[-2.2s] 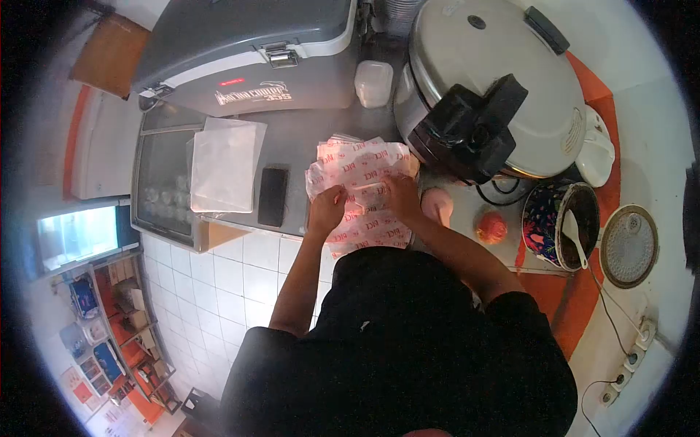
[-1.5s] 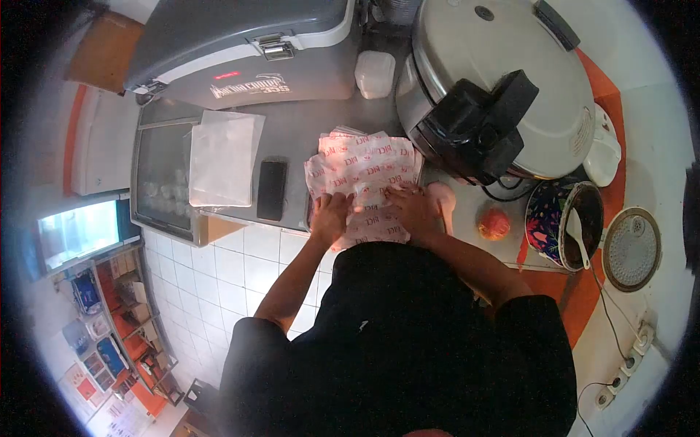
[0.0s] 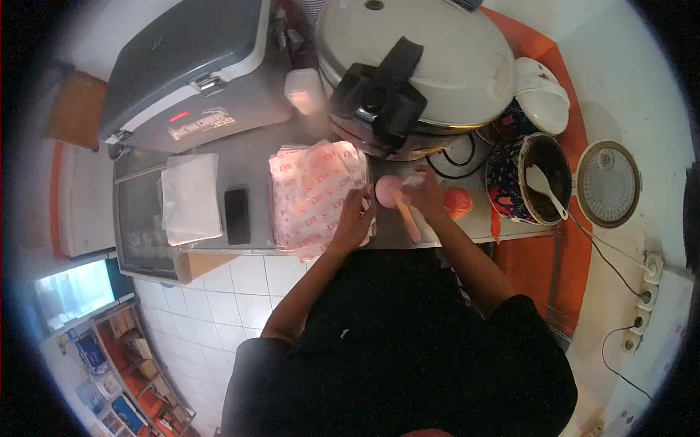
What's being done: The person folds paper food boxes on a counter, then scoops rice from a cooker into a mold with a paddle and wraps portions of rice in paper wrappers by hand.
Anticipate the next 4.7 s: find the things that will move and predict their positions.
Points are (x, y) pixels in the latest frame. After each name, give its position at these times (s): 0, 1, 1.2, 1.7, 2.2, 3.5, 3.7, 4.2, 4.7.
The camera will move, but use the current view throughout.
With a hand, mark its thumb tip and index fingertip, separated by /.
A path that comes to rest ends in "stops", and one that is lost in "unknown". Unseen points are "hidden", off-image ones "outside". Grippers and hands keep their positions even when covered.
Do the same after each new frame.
white rice paddle: (544, 188) (561, 175) (533, 160) (540, 170) (526, 191) (552, 197) stops
red plastic-lined rice mold: (456, 202) (464, 196) (476, 199) (494, 204) (496, 207) hidden hidden hidden hidden
left hand: (372, 211)/(373, 192) (480, 200)/(475, 186) (498, 186)/(492, 178) (514, 185)/(507, 172) (514, 185)/(509, 172) unknown
right hand: (400, 191)/(411, 169) (565, 187)/(567, 185) (548, 178)/(546, 176) (556, 183)/(555, 183) (534, 196)/(535, 200) unknown

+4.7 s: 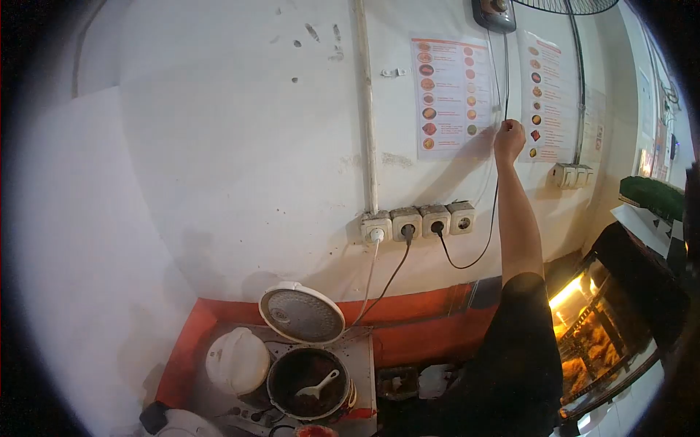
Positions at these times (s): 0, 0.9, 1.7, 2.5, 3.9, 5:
white rice paddle: (316, 388) (304, 392) (294, 387) hidden hidden hidden
right hand: (503, 121)/(506, 121) (318, 389)/(313, 383) (304, 368)/(306, 365) outside unknown

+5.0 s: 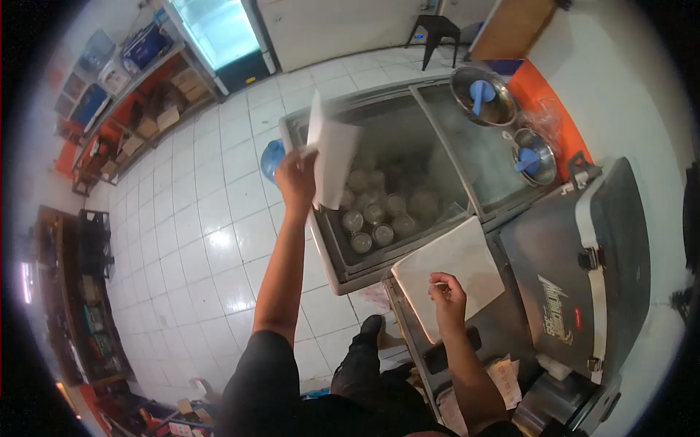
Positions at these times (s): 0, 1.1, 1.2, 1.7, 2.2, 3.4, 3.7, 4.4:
pink printed rice wrapper sheet: (374, 297) (374, 297) (374, 297) (374, 297) (374, 297) (325, 304) (392, 357) (457, 388)
translucent white sheet: (330, 153) (452, 280) (449, 278) stops
left hand: (311, 158)/(307, 156) (409, 272)/(403, 265) (407, 269)/(400, 262) (346, 323)/(330, 313) (328, 383)/(315, 379) (284, 385)/(287, 378) outside (483, 389)/(490, 378)
right hand: (431, 286)/(432, 276) (475, 299)/(484, 294) (476, 294)/(488, 291) (369, 377)/(372, 372) (365, 325)/(367, 319) (318, 383)/(323, 359) (380, 419)/(396, 379) (486, 423)/(494, 419)

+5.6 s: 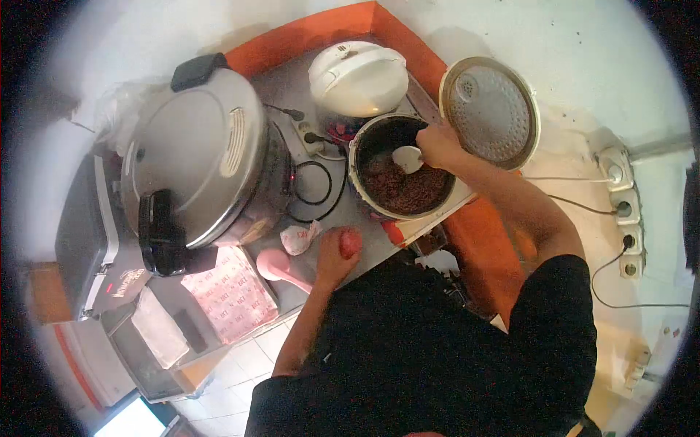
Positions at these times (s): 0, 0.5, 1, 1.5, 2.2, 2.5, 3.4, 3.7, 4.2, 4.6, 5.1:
white rice paddle: (410, 158) (402, 178) (404, 169) (424, 172) (427, 143) (403, 183) (392, 173) (408, 153) (437, 153) (439, 157) (428, 163)
red plastic-lined rice mold: (348, 241) (363, 220) (343, 208) (399, 160) (382, 155) (364, 157) (351, 170) (351, 162) (398, 160) (392, 160) (393, 169)
left hand: (356, 251)/(343, 227) (353, 218)/(351, 187) (342, 204)/(338, 185) (407, 156)/(400, 143) (369, 144)/(384, 133) (347, 148)/(367, 136) (328, 163)/(349, 146) (334, 156)/(346, 141) (394, 144)/(409, 136) (385, 151)/(400, 142) (392, 163)/(390, 148)
right hand: (428, 154)/(428, 147) (404, 184)/(409, 177) (409, 179)/(411, 178) (425, 203)/(422, 190) (435, 164)/(432, 163) (418, 187)/(415, 185) (402, 182)/(405, 185) (423, 167)/(423, 177) (434, 189)/(429, 171) (440, 192)/(434, 175) (429, 198)/(423, 184)

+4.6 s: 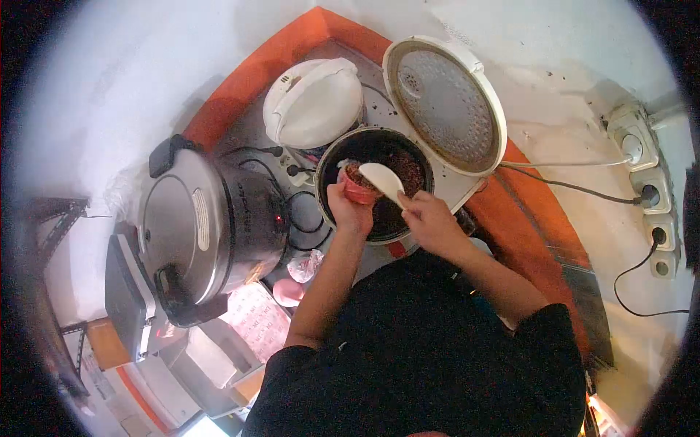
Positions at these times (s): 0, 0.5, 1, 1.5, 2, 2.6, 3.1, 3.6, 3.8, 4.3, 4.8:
white rice paddle: (385, 182) (378, 191) (393, 181) (364, 198) (358, 202) (350, 208) (359, 189) (371, 192) (372, 199) (393, 195) (336, 217)
red plastic-lined rice mold: (359, 184) (361, 192) (349, 177) (305, 202) (306, 208) (300, 215) (303, 210) (353, 194) (359, 195) (339, 183) (269, 311)
left hand: (342, 181)/(357, 165) (351, 192)/(350, 174) (326, 180)/(340, 162) (281, 207)/(294, 185) (283, 214)/(296, 192) (289, 212)/(296, 197) (280, 213)/(292, 193) (350, 181)/(358, 172) (352, 181)/(366, 177) (313, 179)/(329, 163) (257, 314)/(264, 297)
right hand: (402, 216)/(396, 196) (393, 223)/(388, 207) (413, 212)/(403, 197) (384, 193)/(384, 190) (377, 198)/(383, 196) (368, 205)/(369, 199) (383, 189)/(388, 192) (396, 229)/(382, 204) (401, 233)/(382, 211) (413, 210)/(413, 186) (351, 241)/(344, 227)

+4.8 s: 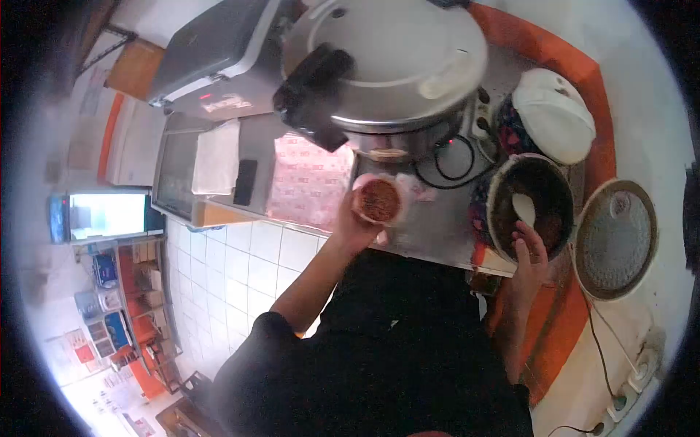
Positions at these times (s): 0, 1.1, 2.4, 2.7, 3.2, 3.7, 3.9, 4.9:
white rice paddle: (525, 211) (501, 216) stops
red plastic-lined rice mold: (378, 200) (280, 174) (428, 213) stops
left hand: (353, 187)/(378, 181) (280, 171)/(283, 151) (273, 172)/(276, 161) (281, 191)/(282, 193) (267, 174)/(273, 174) (291, 174)/(290, 173) (287, 168)/(287, 167) (293, 181)/(294, 181)
right hand: (520, 238)/(522, 223) (276, 190)/(282, 171) (302, 200)/(301, 175) (307, 207)/(311, 183) (294, 200)/(302, 181) (323, 175)/(325, 173) (328, 174)/(329, 166) (320, 173)/(325, 171)

